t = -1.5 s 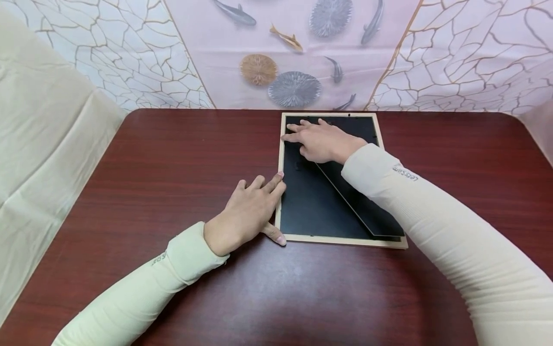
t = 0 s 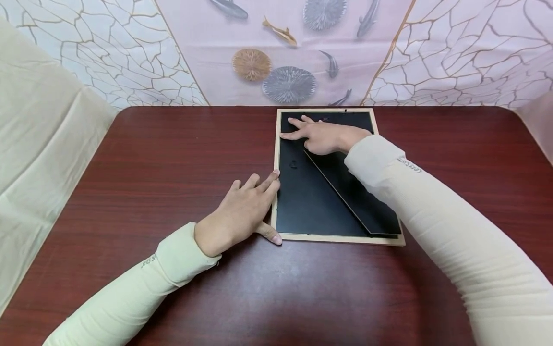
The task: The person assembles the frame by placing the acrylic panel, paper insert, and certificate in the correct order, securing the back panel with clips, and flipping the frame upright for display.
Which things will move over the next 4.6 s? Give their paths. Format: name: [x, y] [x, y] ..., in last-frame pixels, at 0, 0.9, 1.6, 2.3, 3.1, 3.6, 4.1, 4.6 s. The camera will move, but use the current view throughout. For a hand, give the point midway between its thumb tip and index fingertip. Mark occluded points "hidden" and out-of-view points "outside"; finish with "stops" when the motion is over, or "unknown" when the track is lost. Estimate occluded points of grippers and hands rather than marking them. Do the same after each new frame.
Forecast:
left hand: [285, 215] [288, 203] [286, 209] [287, 208] [288, 206] [297, 211] [312, 224] [309, 221]
right hand: [299, 139] [293, 208] [291, 218] [302, 216] [303, 220] [327, 155] [344, 122] [339, 121]

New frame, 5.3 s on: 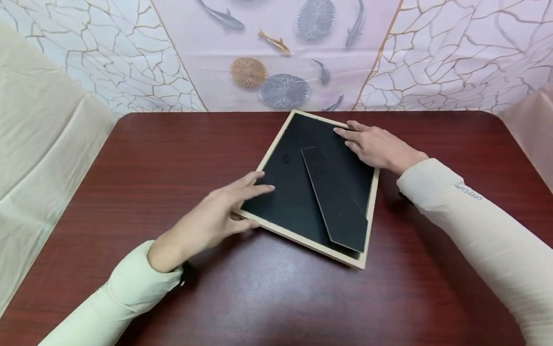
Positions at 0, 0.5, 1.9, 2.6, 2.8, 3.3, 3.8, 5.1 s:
wooden certificate frame with black back and stand: [317, 180] [295, 168] [308, 136] [311, 137] [310, 137] [309, 136] [302, 135] [325, 146]
left hand: [271, 205] [248, 185] [239, 131] [234, 133] [242, 142] [250, 136] [248, 116] [299, 124]
right hand: [344, 136] [346, 135] [304, 184] [313, 184] [363, 148] [430, 115] [419, 155] [322, 222]

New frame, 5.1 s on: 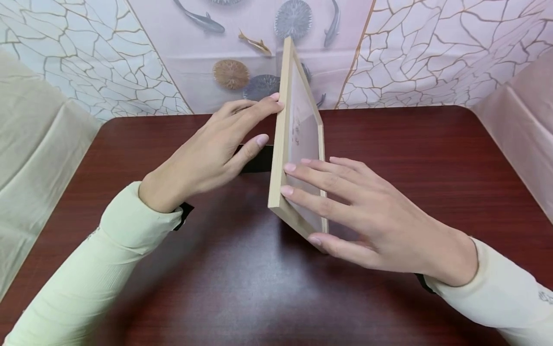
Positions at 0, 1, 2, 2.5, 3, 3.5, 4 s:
wooden certificate frame with black back and stand: [302, 142] [304, 146] [296, 147] [291, 137] [291, 134] [287, 131] hidden
left hand: [280, 123] [267, 181] [231, 166] [229, 136] [229, 128] [225, 126] unknown
right hand: [301, 214] [327, 86] [328, 95] [339, 118] [359, 124] [357, 122] unknown

